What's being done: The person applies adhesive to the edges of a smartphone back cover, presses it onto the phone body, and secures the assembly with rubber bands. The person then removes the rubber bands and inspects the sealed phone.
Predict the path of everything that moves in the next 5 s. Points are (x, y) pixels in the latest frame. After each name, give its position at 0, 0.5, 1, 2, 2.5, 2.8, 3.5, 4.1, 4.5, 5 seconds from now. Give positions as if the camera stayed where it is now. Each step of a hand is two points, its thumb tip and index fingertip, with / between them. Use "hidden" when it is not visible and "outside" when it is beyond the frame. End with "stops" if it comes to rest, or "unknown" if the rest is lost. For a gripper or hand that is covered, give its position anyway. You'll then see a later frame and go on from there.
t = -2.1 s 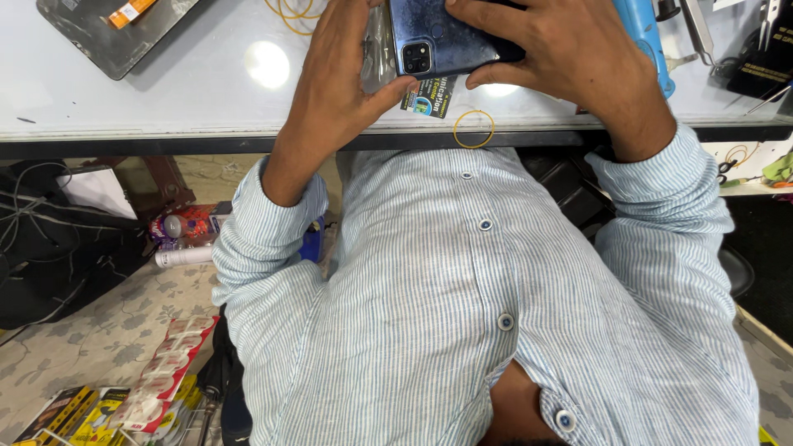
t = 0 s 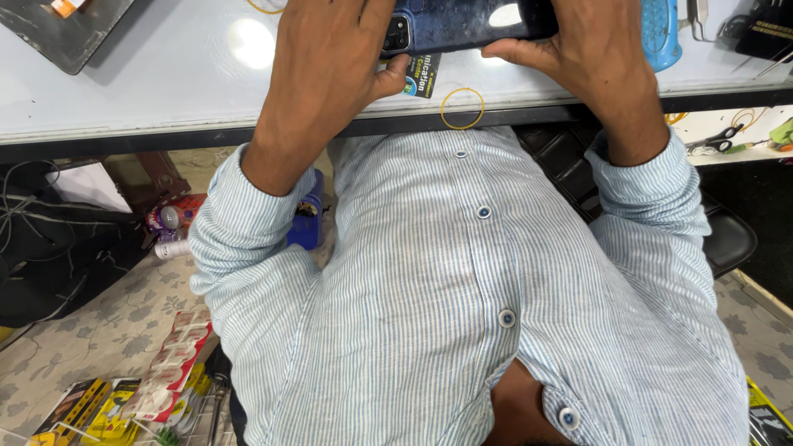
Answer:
dark blue Oppo smartphone: (461, 20) (465, 16) (468, 25) (470, 50) (463, 63) (464, 72) (488, 78) (489, 72) (501, 69) (507, 75)
left hand: (393, 61)/outside (390, 70)/outside (392, 80)/outside (420, 16)/(398, 32) (447, 53)/(431, 28) (450, 52)/(438, 23) (470, 59)/(465, 22) (480, 58)/(474, 25) (478, 84)/(485, 35) (475, 106)/(477, 59)

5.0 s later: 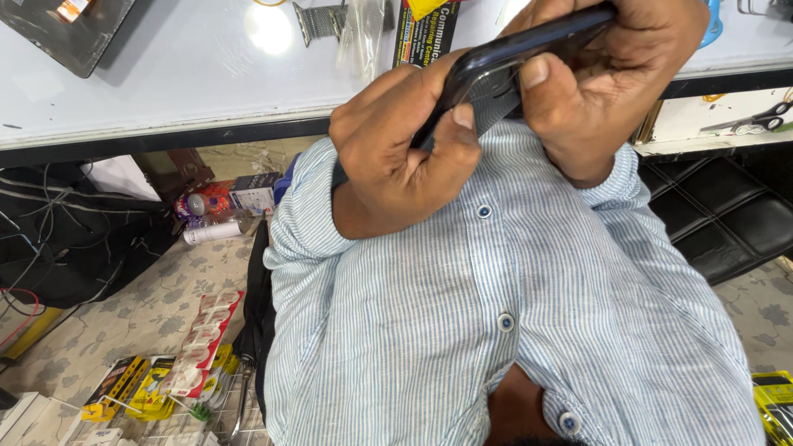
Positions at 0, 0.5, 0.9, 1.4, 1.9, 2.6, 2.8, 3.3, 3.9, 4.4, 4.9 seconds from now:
dark blue Oppo smartphone: (502, 68) (487, 68) (463, 63) (481, 42) (481, 45) (483, 56) (482, 55) (486, 63) (492, 77) (491, 67) (508, 79)
left hand: (466, 104)/(466, 52) (422, 88)/(447, 37) (403, 60)/(416, 5) (471, 60)/(444, 27) (471, 63)/(441, 22) (465, 86)/(440, 30) (470, 85)/(441, 47) (467, 96)/(431, 65) (480, 71)/(453, 32) (478, 78)/(453, 46) (485, 119)/(459, 72)
right hand: (529, 56)/(551, 11) (528, 47)/outside (490, 73)/(508, 10) (495, 71)/(526, 25) (483, 73)/(512, 49) (506, 88)/(524, 47) (500, 90)/(522, 45) (492, 98)/(518, 48) (535, 36)/(550, 28) (525, 64)/(538, 40) (519, 112)/(533, 78)

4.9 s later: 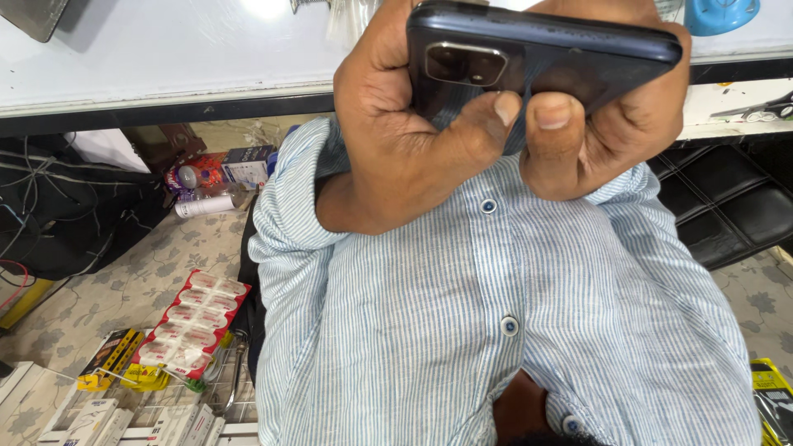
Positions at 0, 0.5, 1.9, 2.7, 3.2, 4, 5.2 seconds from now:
dark blue Oppo smartphone: (533, 68) (525, 55) (471, 53) (496, 46) (484, 45) (460, 46) (509, 53)
left hand: (504, 115)/(476, 59) (501, 92)/(483, 46) (469, 21)/(441, 12) (459, 34)/outside (391, 5)/outside outside (449, 86)/outside
right hand: (543, 107)/(559, 65) (559, 73)/(564, 57) (496, 45)/(501, 7) (566, 43)/(463, 3) (517, 95)/(462, 9) (489, 75)/(440, 11) (571, 14)/outside

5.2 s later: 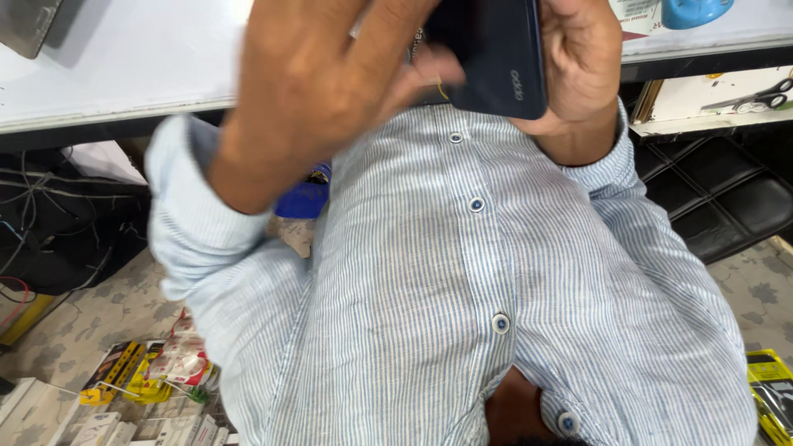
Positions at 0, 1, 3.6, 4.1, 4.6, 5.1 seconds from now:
dark blue Oppo smartphone: (489, 50) (490, 58) (521, 39) (496, 30) (490, 30) (474, 20)
left hand: (430, 82)/outside (462, 109)/(475, 15) outside (339, 75)/outside (454, 90)/outside (518, 63)/outside
right hand: (547, 9)/outside (534, 20)/outside outside/(539, 13) outside (562, 4)/outside (548, 25)/outside

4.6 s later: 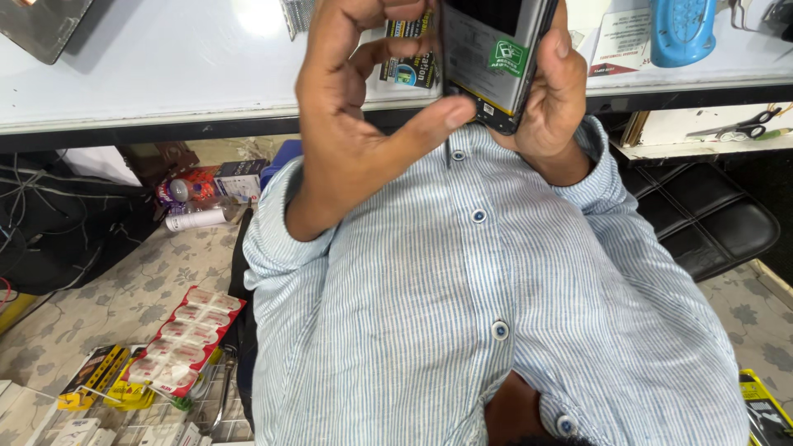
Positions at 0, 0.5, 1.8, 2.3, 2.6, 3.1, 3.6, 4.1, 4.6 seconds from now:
dark blue Oppo smartphone: (493, 56) (478, 46) (476, 64) (490, 71) (513, 46) (528, 74) (517, 79) (472, 62) (517, 67)
left hand: (460, 110)/(410, 21) (520, 88)/outside (448, 14)/(425, 37) (473, 35)/(427, 67) (492, 69)/(469, 40) (508, 79)/(495, 56) (494, 66)/(500, 62) (547, 77)/(515, 48) (504, 84)/outside
right hand: (559, 34)/(505, 19) (546, 52)/(495, 6) (515, 74)/outside (528, 38)/outside (531, 71)/outside (511, 106)/(539, 67) (502, 95)/(532, 53) (491, 98)/(524, 90) (601, 9)/outside

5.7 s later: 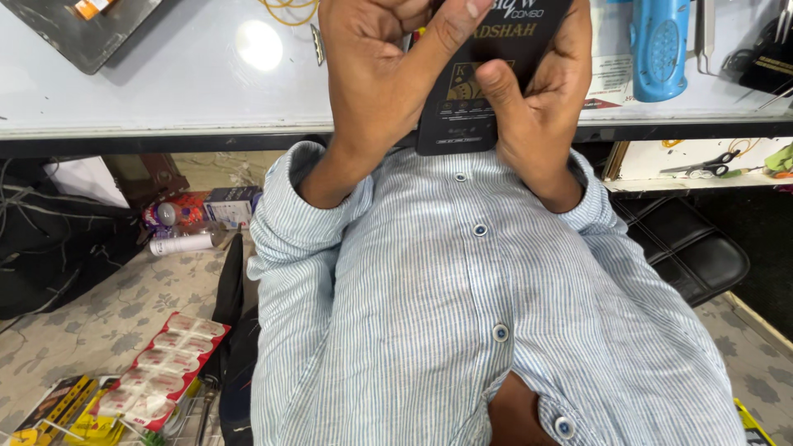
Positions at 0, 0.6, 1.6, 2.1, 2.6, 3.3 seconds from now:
dark blue Oppo smartphone: (486, 62) (478, 63) (518, 65) (523, 63) (500, 66) (502, 26)
left hand: (471, 5)/(449, 44) (462, 18)/(459, 26) (493, 95)/(487, 49) unknown
right hand: (486, 67)/outside (486, 66)/outside (593, 12)/(610, 5) (578, 5)/outside (538, 13)/outside (508, 20)/outside

